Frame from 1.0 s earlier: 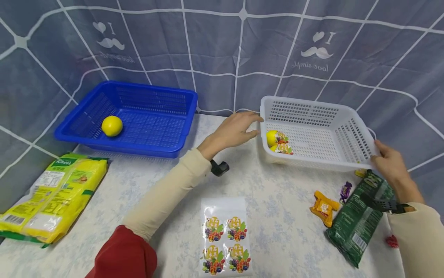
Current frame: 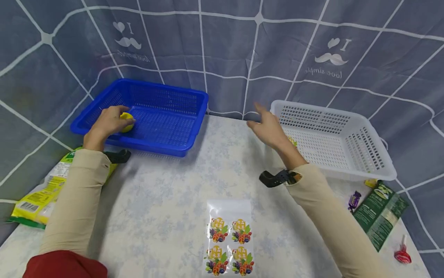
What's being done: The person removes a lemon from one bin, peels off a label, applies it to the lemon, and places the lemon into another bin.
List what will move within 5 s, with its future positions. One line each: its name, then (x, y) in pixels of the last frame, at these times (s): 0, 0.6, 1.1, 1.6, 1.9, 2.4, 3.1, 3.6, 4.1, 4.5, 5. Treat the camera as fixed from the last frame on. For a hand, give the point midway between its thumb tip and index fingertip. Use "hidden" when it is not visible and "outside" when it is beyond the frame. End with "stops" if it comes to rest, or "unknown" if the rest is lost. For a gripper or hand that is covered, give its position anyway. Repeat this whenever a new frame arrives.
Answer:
yellow lemon: (126, 120) (126, 117) (125, 109) (132, 109) (165, 120) (225, 146) (237, 153) (236, 155) (234, 159) stops
white sheet of fruit stickers: (230, 240) (230, 240) (230, 240) (230, 240) (230, 240) (230, 240) (230, 240) (230, 240) (230, 239) (233, 220) (239, 190)
round fruit-print sticker: (218, 229) (218, 229) (218, 229) (218, 229) (218, 229) (218, 229) (218, 229) (218, 229) (218, 229) (222, 211) (229, 178)
right hand: (250, 112) (189, 127) (190, 128) (191, 128) (196, 127) (230, 140) (238, 150) (243, 152) (232, 203) (237, 195) (250, 172)

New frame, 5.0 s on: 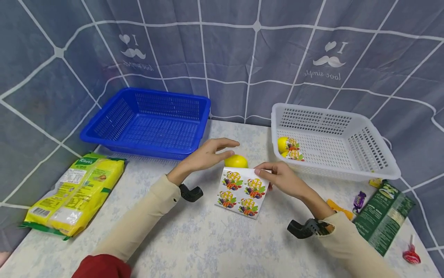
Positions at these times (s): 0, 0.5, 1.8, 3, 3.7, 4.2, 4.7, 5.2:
yellow lemon: (236, 162) (236, 162) (236, 162) (240, 165) (238, 167) (238, 167) (239, 166) (245, 159)
white sheet of fruit stickers: (242, 192) (246, 196) (243, 230) stops
round fruit-print sticker: (232, 180) (236, 182) (234, 165) (241, 164) (241, 165) (242, 165) (242, 163) (247, 157)
left hand: (235, 151) (238, 172) (228, 157) (236, 155) (238, 155) (237, 155) (236, 158) (246, 157)
right hand: (252, 173) (256, 172) (238, 192) (235, 166) (233, 167) (231, 166) (232, 165) (239, 158)

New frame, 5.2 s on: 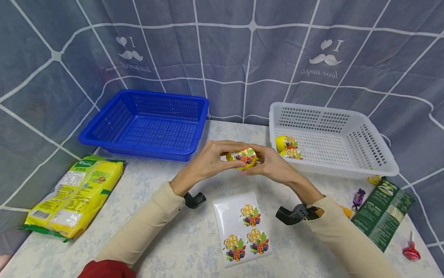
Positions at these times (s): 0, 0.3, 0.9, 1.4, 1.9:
yellow lemon: (242, 158) (249, 155) (269, 151) (314, 148) (324, 154)
round fruit-print sticker: (245, 157) (253, 154) (274, 148) (319, 146) (328, 154)
left hand: (244, 157) (253, 153) (275, 148) (320, 146) (330, 153)
right hand: (237, 158) (245, 155) (331, 140) (388, 151) unknown

